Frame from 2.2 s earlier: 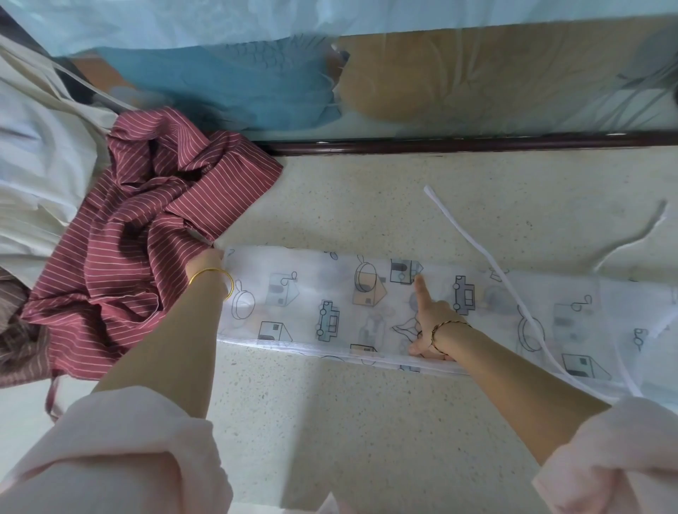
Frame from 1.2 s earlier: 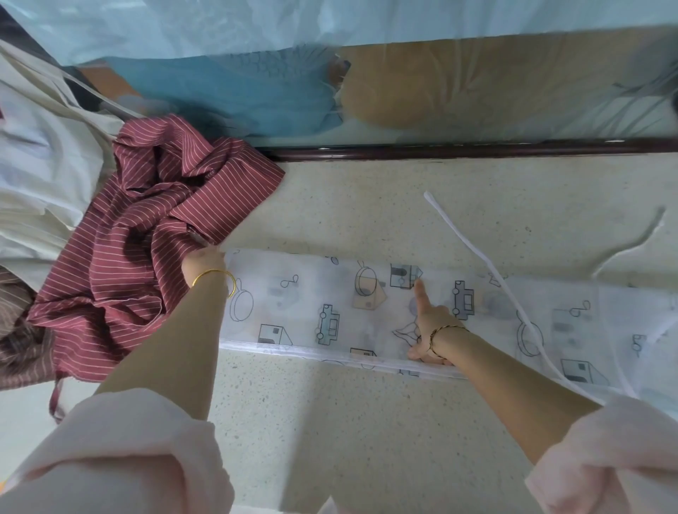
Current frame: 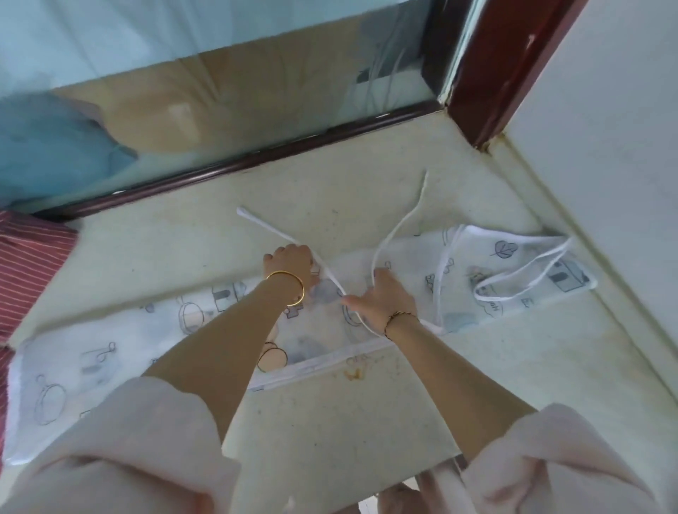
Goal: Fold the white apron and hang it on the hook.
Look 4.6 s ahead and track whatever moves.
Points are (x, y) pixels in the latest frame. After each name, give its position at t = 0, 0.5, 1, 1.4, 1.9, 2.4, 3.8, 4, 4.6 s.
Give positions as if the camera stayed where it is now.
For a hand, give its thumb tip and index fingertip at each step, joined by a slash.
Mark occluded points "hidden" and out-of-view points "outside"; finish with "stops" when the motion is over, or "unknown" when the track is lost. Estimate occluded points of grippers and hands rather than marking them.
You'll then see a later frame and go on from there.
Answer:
white printed apron: (323, 316) (289, 277) (282, 266) (297, 274) (290, 284) (284, 283) (389, 252) (295, 286) (297, 300)
left hand: (317, 272)/(303, 259) (281, 232)/(274, 229) (364, 262)/(354, 259) (286, 295)/(286, 290) (211, 349)/(231, 326) (182, 352)/(198, 327) (296, 296)/(284, 274) (274, 381)/(265, 384) (253, 271)/(246, 282)
right hand: (343, 296)/(370, 285) (390, 344)/(401, 342) (425, 332)/(449, 344) (361, 303)/(352, 306) (305, 338)/(298, 314) (319, 330)/(317, 312) (341, 338)/(342, 351) (353, 372)/(354, 377) (366, 377)/(383, 370)

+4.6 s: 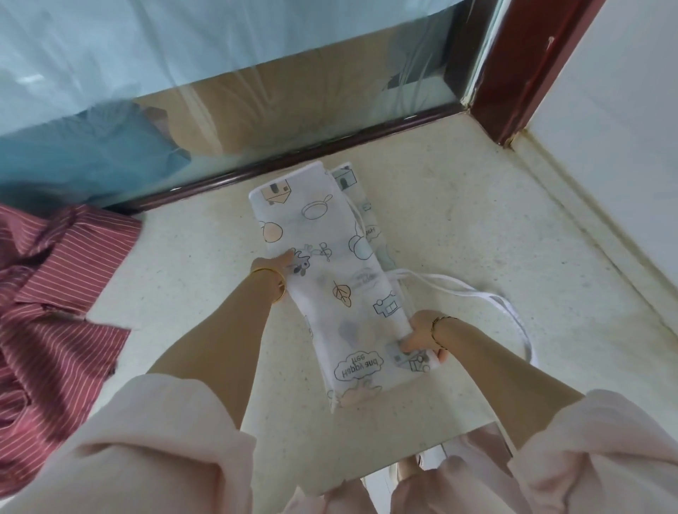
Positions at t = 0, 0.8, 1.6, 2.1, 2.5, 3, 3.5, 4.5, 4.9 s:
white printed apron: (337, 281) (349, 273) (346, 273) (345, 275) (344, 271) (346, 269) (346, 273) (355, 275) (365, 263)
left hand: (297, 255)/(289, 265) (307, 244)/(292, 244) (319, 277)/(301, 293) (310, 288)/(304, 305) (329, 335)/(328, 359) (315, 351)/(318, 358) (381, 389)/(362, 356) (339, 373)/(338, 365) (353, 344)/(357, 339)
right hand: (402, 350)/(417, 346) (404, 349)/(413, 349) (400, 344)/(414, 346) (402, 343)/(416, 346) (401, 342)/(417, 345) (401, 340)/(415, 346) (401, 339)/(416, 344) (434, 292)/(392, 285) (417, 297)/(391, 281)

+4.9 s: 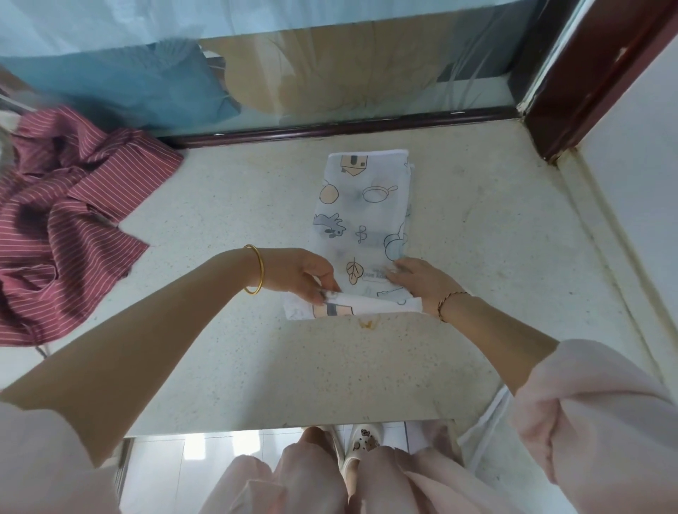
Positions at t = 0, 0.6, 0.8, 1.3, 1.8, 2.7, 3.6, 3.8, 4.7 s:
white printed apron: (360, 235) (368, 224) (389, 207) (362, 225) (346, 236) (344, 244) (352, 242) stops
left hand: (323, 302)/(328, 298) (338, 194)/(340, 197) (305, 139)/(340, 169) (336, 242)/(338, 240) (320, 266)/(309, 273) (314, 262)/(302, 270) (370, 249)/(365, 217) (370, 250)/(365, 217) (351, 232)/(349, 221)
right hand: (406, 284)/(386, 264) (399, 284)/(396, 278) (408, 264)/(407, 265) (406, 255)/(412, 260) (394, 257)/(404, 264) (384, 264)/(394, 275) (414, 242)/(405, 264) (419, 221)/(406, 246) (406, 208)/(403, 182)

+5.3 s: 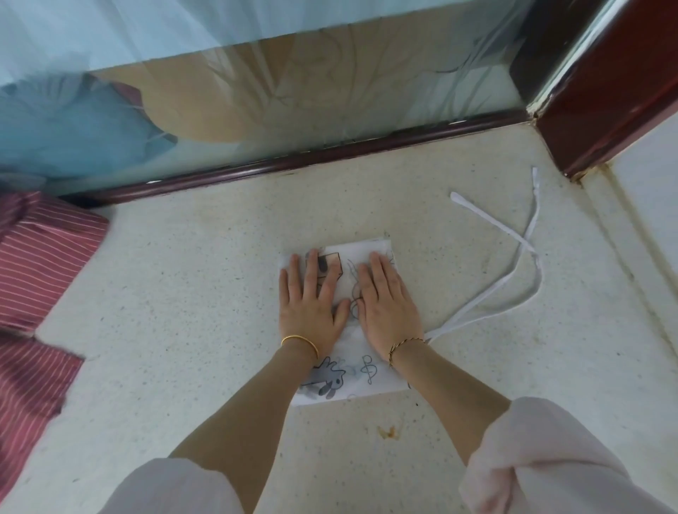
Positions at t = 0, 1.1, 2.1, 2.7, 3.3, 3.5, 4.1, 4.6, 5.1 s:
white printed apron: (343, 320) (343, 324) (359, 361) (340, 194) (355, 326) (358, 350) stops
left hand: (345, 301)/(330, 264) (316, 297)/(308, 269) (322, 313)/(305, 290) (288, 254)/(293, 248) (324, 372)/(328, 371) (318, 373)/(312, 360) (315, 351)/(312, 346) (310, 329)/(301, 322) (308, 324)/(293, 322)
right hand: (360, 297)/(370, 270) (366, 328)/(358, 307) (367, 292)/(363, 278) (406, 224)/(397, 220) (406, 362)/(405, 351) (404, 369)/(413, 359) (397, 336)/(396, 331) (401, 338)/(409, 315) (410, 336)/(415, 315)

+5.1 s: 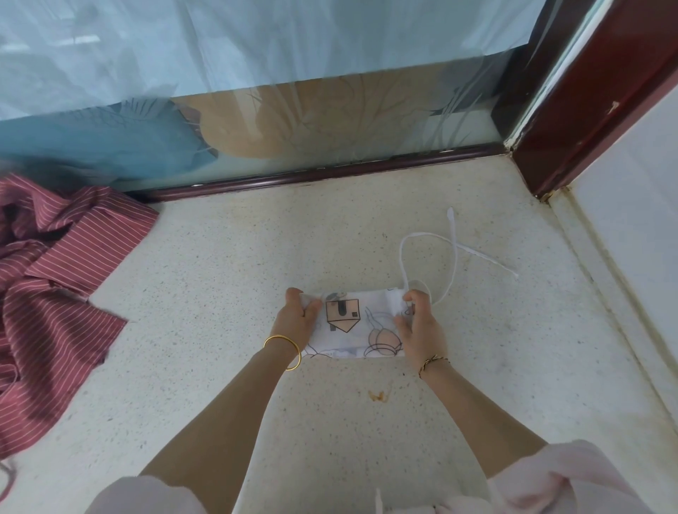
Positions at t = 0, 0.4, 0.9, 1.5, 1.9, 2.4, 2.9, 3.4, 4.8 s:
white printed apron: (355, 324) (353, 327) (355, 327) (354, 327) (354, 325) (357, 318) (356, 326) (354, 324) (359, 288)
left hand: (315, 298)/(303, 297) (314, 300)/(301, 306) (357, 325)/(352, 297) (340, 325)/(328, 291) (353, 374)/(351, 335) (343, 341)/(345, 325) (325, 335)/(315, 328) (321, 305)/(310, 304) (338, 297)/(335, 297)
right hand: (400, 314)/(404, 297) (397, 324)/(391, 293) (395, 327)/(392, 292) (377, 338)/(382, 297) (379, 329)/(377, 294) (393, 373)/(389, 338) (381, 324)/(390, 323) (377, 317)/(386, 302) (407, 274)/(402, 272)

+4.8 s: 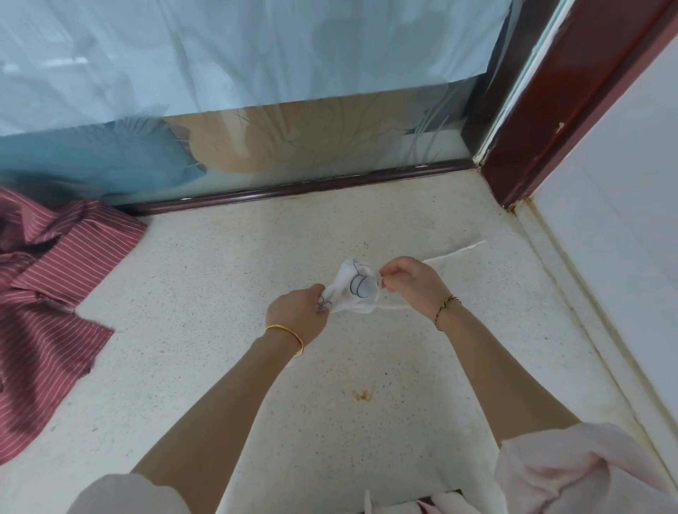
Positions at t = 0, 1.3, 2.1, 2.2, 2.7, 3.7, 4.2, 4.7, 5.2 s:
white printed apron: (341, 291) (345, 293) (364, 314) (366, 315) (371, 306) (363, 292) (358, 291) (335, 288) (333, 295)
left hand: (322, 301)/(319, 301) (358, 288)/(350, 282) (324, 260)/(337, 235) (333, 255)/(346, 215) (338, 250)/(349, 251) (380, 275)/(368, 289) (360, 276)/(354, 277) (331, 277)/(329, 273) (330, 282)/(326, 283)
right hand: (385, 276)/(380, 275) (361, 294)/(352, 299) (366, 304)/(347, 304) (368, 306)/(342, 303) (374, 294)/(348, 290) (369, 278)/(353, 274) (364, 274)/(361, 274) (382, 276)/(376, 283) (383, 297)/(374, 297)

